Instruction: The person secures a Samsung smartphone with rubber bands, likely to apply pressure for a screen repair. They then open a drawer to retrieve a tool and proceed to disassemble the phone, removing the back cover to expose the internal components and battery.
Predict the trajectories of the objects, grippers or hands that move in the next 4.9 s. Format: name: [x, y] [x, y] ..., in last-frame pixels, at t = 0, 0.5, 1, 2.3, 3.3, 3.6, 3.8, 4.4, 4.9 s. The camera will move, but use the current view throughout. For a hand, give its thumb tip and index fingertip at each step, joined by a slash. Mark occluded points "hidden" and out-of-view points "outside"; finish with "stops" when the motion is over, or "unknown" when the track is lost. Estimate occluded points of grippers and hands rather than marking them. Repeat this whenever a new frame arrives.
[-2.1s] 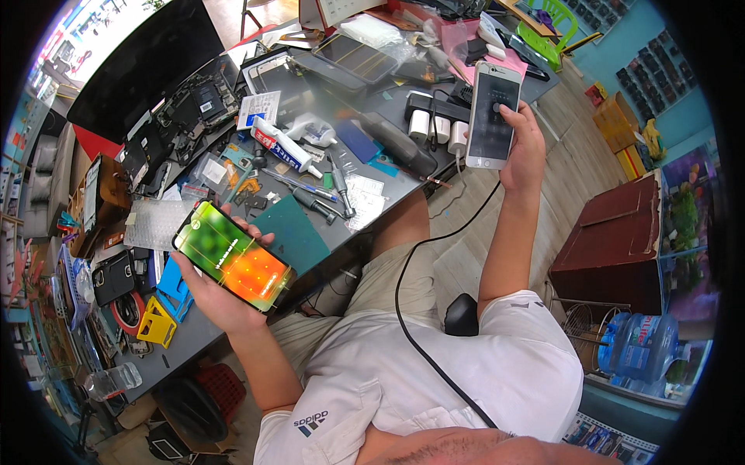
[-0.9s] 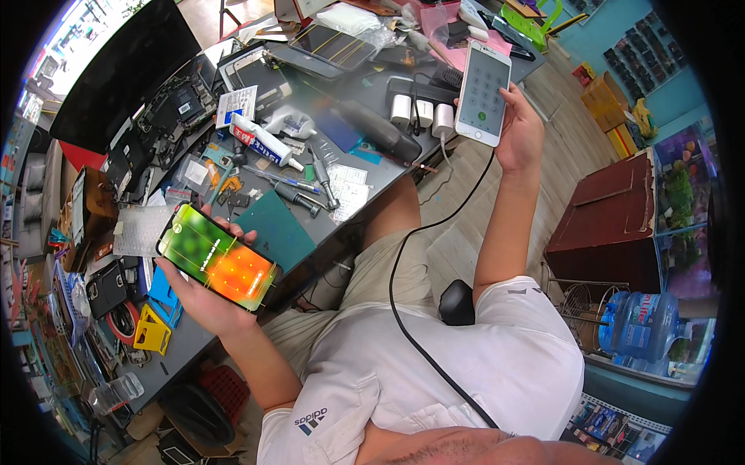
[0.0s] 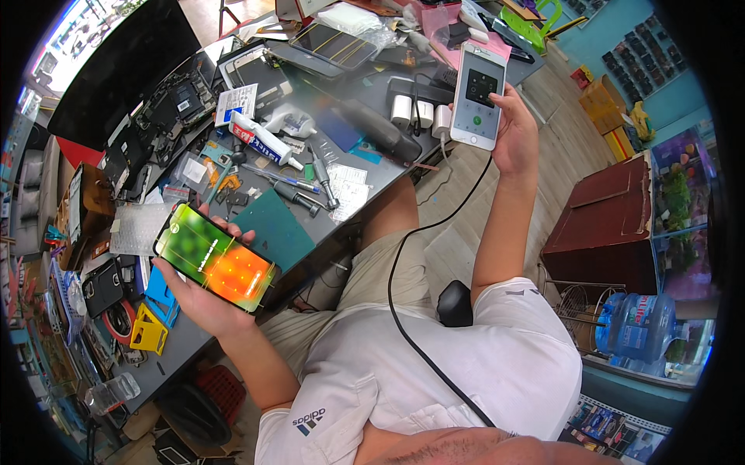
right hand: [497, 97]/[481, 76] [486, 97]/[483, 80] [489, 92]/[486, 82] [509, 89]/[484, 78] [484, 113]/[478, 78] [482, 110]/[478, 78] [484, 109]/[479, 78] [485, 115]/[480, 77] [488, 101]/[478, 80]

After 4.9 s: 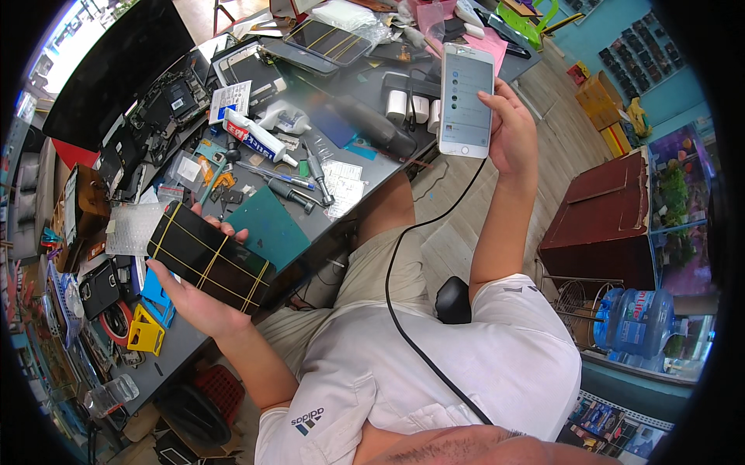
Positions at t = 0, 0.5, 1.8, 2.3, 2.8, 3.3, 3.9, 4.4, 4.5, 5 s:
right hand: [484, 96]/[475, 75] [477, 104]/[472, 75] [477, 128]/[470, 67] [476, 125]/[470, 70] [477, 117]/[469, 71] [490, 109]/[471, 73] [486, 96]/[482, 75] [481, 106]/[481, 72] [483, 102]/[481, 72] [500, 82]/[480, 73]

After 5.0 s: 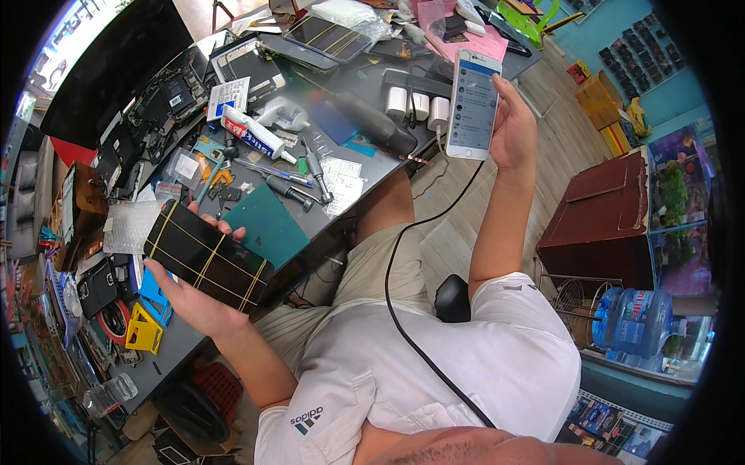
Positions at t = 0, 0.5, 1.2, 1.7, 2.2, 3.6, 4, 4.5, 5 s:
white smartphone: [474, 105] [475, 105] [468, 100] [466, 101] [472, 108] [496, 91] [500, 83] [487, 53] [486, 46]
right hand: [501, 80]/[480, 70] [498, 79]/[482, 73] [491, 95]/[478, 71] [498, 100]/[478, 67] [517, 106]/[488, 69] [508, 108]/[510, 73] [525, 64]/[508, 58] [500, 23]/[493, 29] [472, 17]/[486, 36]

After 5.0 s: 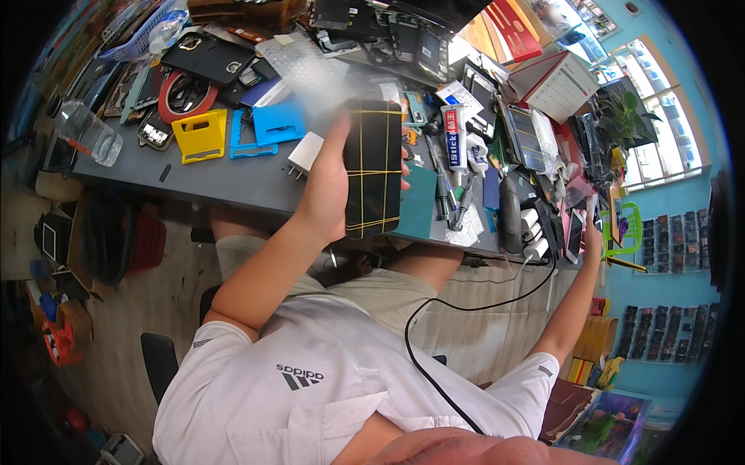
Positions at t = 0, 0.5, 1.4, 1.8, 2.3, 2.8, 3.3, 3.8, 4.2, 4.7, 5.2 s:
dark teal smartphone with rubber bands: [372, 170] [375, 167] [406, 206] [381, 262] [365, 290] [429, 279] [485, 271] [408, 279] [324, 279] [310, 252] [324, 217]
gray desk drawer: hidden hidden hidden hidden [335, 217] [335, 223] [330, 294] [326, 310] [325, 311] [325, 311] [327, 319]
left hand: [337, 107]/[402, 130] [337, 106]/[405, 125] [383, 189]/[387, 160] [353, 247]/[363, 232] [297, 219]/[299, 212] [298, 233]/[300, 228] [284, 298]/[291, 284] [276, 309]/[281, 302] [272, 312]/[274, 304] stops
right hand: [587, 210]/[581, 229] [596, 211]/[600, 208] [420, 253]/[431, 220] [388, 286]/[381, 259] [376, 303]/[364, 276] [432, 300]/[427, 269] [483, 294]/[484, 266] [435, 294]/[430, 274] [376, 286]/[354, 267] [360, 265]/[338, 239] [373, 237]/[351, 214]

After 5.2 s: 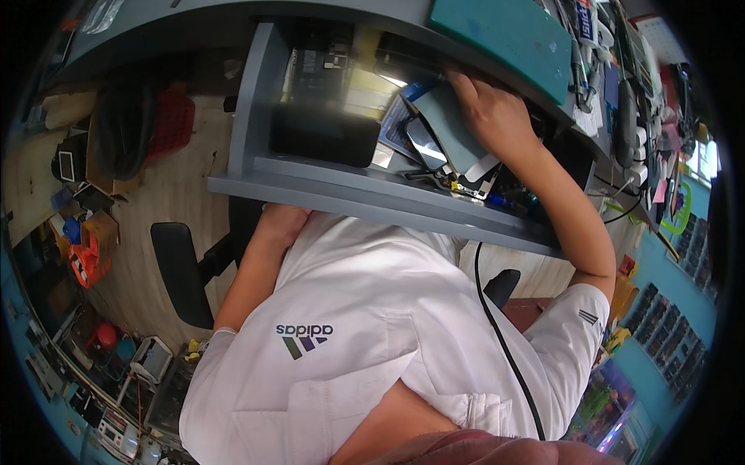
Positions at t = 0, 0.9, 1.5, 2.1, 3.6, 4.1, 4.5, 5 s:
dark teal smartphone with rubber bands: [410, 56] [434, 73] hidden hidden hidden hidden hidden hidden
dark silver-edged smartphone with rubber bands: [642, 62] [642, 62] [642, 62] [642, 62] [638, 52] hidden [550, 32] [538, 45]
gray desk drawer: [390, 192] [389, 191] [411, 165] [441, 103] hidden hidden hidden hidden
left hand: [317, 179]/[323, 173] [288, 190]/[290, 179] [290, 164]/[285, 147] [312, 70]/[330, 92] [496, 17]/[481, 28] [498, 21]/[485, 25] [533, 47]/outside [508, 81]/[552, 19]
right hand: [467, 96]/[443, 61] [462, 210]/[462, 169] [593, 183]/[599, 174] [598, 193]/[605, 187] [627, 72]/[641, 81] [668, 67]/[674, 73] [583, 58]/[580, 42] [559, 37]/[569, 23]

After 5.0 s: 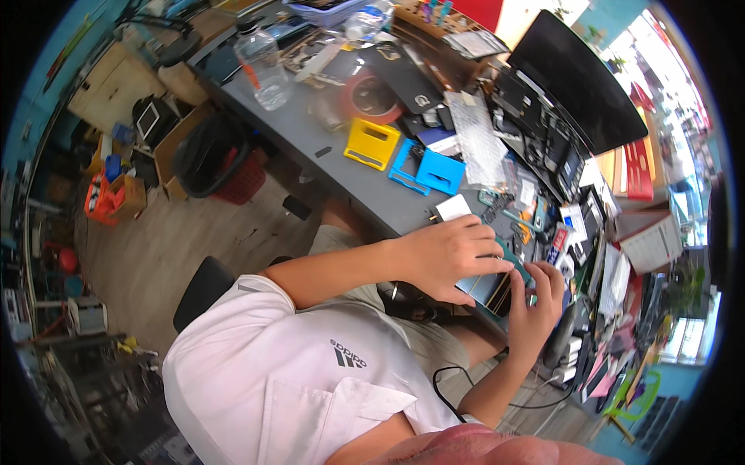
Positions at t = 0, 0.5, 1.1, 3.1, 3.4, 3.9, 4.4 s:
dark silver-edged smartphone with rubber bands: [489, 285] [501, 283] [527, 218] [508, 238] [510, 236] [506, 239] [513, 244]
left hand: [467, 300]/[509, 267] [477, 299]/[521, 256] [532, 270]/[519, 179] [500, 234]/[507, 206] [498, 234]/[510, 204] [497, 229]/[510, 201] [506, 252]/[519, 207]
right hand: [517, 275]/[529, 266] [535, 302]/[556, 291] [482, 283]/[516, 263] [499, 278]/[518, 271] [504, 278]/[523, 272] stops

